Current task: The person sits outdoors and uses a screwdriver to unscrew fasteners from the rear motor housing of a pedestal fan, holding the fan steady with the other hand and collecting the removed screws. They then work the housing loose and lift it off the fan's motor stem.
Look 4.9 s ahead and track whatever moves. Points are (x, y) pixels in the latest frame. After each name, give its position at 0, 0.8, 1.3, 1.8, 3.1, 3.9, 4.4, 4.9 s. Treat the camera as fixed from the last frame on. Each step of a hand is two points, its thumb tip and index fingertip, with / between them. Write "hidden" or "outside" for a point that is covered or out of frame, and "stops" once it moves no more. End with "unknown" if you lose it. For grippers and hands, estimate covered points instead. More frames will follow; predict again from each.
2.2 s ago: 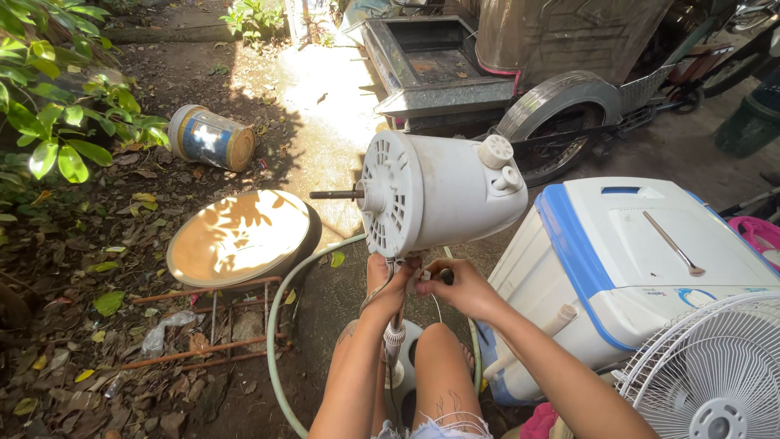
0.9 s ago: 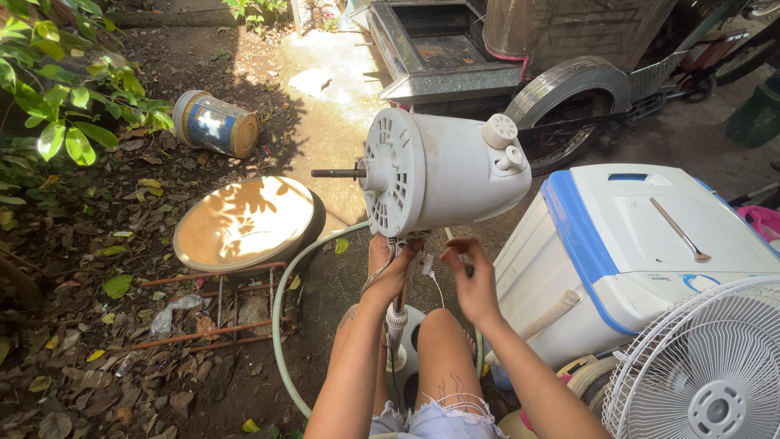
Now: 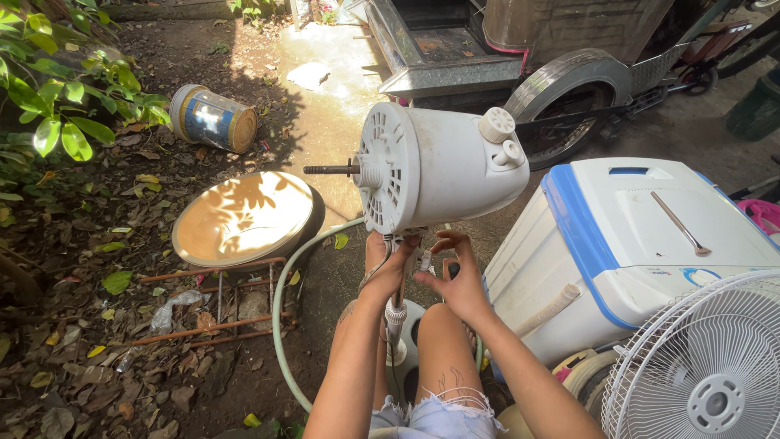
black-handled screwdriver: (451, 273) (452, 282) (455, 285) (449, 309) (454, 287) (455, 284) stops
right hand: (420, 276)/(442, 241) (423, 277)/(435, 249) (424, 278)/(431, 257) (437, 252)/(424, 261) (421, 277)/(426, 254) (419, 273)/(424, 251) (431, 258)/(428, 264) (418, 281)/(424, 261)

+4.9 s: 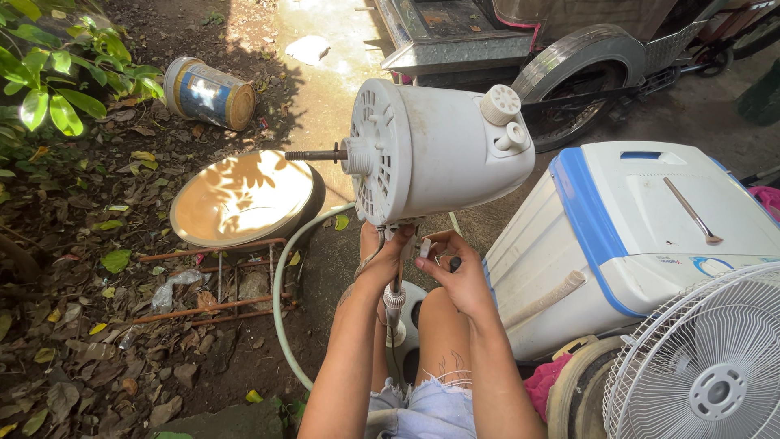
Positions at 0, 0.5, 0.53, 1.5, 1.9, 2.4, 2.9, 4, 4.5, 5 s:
right hand: (419, 264)/(427, 244) (440, 236)/(421, 265) (440, 235)/(422, 267) (432, 247)/(439, 231) (420, 256)/(424, 244) (441, 241)/(430, 238) (417, 256)/(423, 239) (415, 274)/(428, 243) (426, 242)/(424, 259) (421, 264)/(429, 239)

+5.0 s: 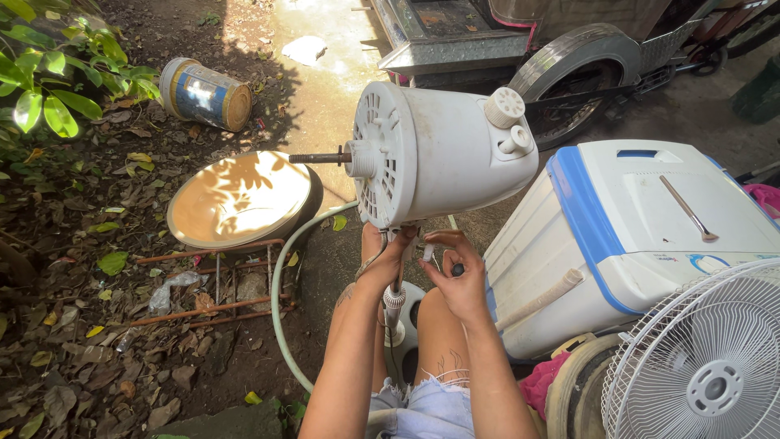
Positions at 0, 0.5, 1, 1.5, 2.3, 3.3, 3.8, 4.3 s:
white plastic knob screw: (429, 252) (428, 245) (456, 253) (472, 274) outside outside hidden hidden
black-handled screwdriver: (457, 271) (447, 262) (479, 280) (491, 308) hidden outside outside (447, 289)
left hand: (415, 227)/(411, 216) (413, 227)/(409, 215) (412, 226)/(405, 213) (445, 294)/(380, 254) outside outside (498, 387)/(511, 379) (384, 239)/(355, 202)
right hand: (420, 264)/(428, 239) (422, 250)/(422, 245) (446, 265)/(457, 243) (463, 282)/(473, 261) outside outside (486, 427)/(496, 408) (420, 280)/(429, 267)

